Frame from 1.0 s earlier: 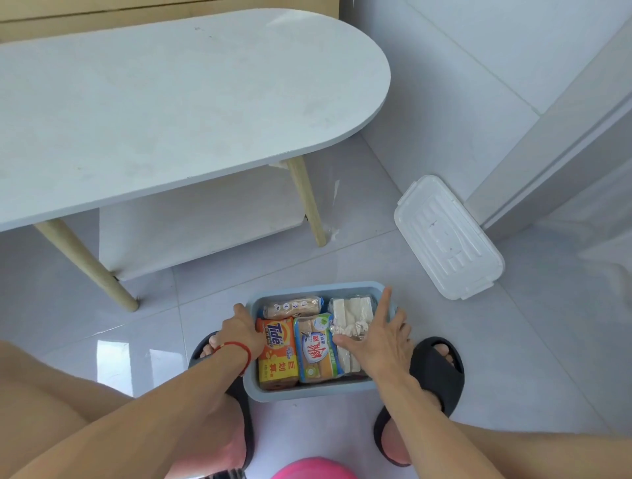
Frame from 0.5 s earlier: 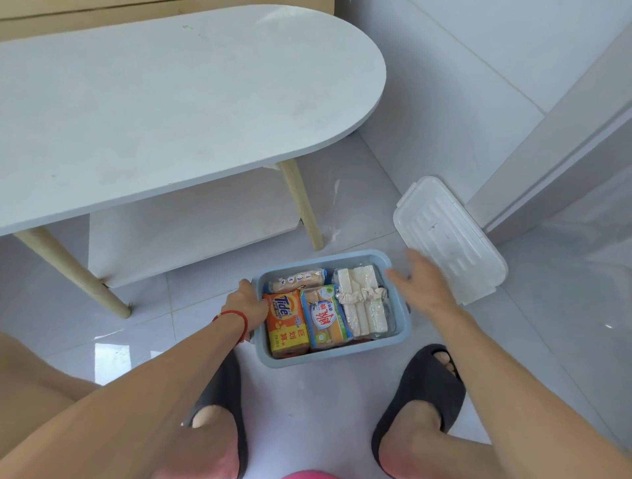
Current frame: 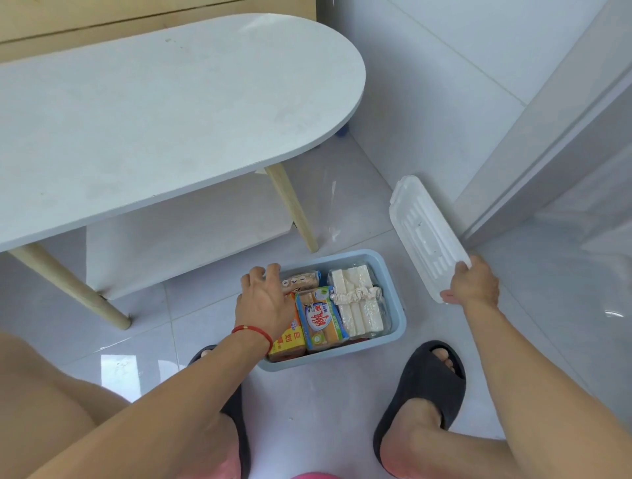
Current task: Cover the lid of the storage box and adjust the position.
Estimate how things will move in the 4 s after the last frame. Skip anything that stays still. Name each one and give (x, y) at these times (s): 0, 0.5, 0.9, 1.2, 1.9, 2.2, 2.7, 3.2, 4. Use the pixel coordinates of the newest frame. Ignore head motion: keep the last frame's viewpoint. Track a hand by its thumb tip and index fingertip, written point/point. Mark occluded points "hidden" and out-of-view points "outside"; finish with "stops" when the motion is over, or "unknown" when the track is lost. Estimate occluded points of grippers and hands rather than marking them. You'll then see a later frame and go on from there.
white lid with gray handle: (429, 238) (397, 245) (333, 277) (317, 307) (321, 305) (320, 305) (317, 307) (324, 309) (325, 305)
left hand: (286, 291)/(276, 266) (290, 266)/(292, 264) (258, 284)/(247, 271) (262, 336)/(240, 309) (354, 342)/(364, 294) (354, 342)/(361, 295) (343, 335)/(347, 296) (269, 321)/(255, 326) (260, 317)/(256, 323)
right hand: (465, 265)/(461, 266) (444, 266)/(445, 256) (408, 272)/(391, 272) (385, 291)/(389, 267) (384, 298)/(381, 297) (387, 294)/(388, 290) (389, 309)/(392, 271) (288, 334)/(283, 292) (381, 297)/(407, 290)

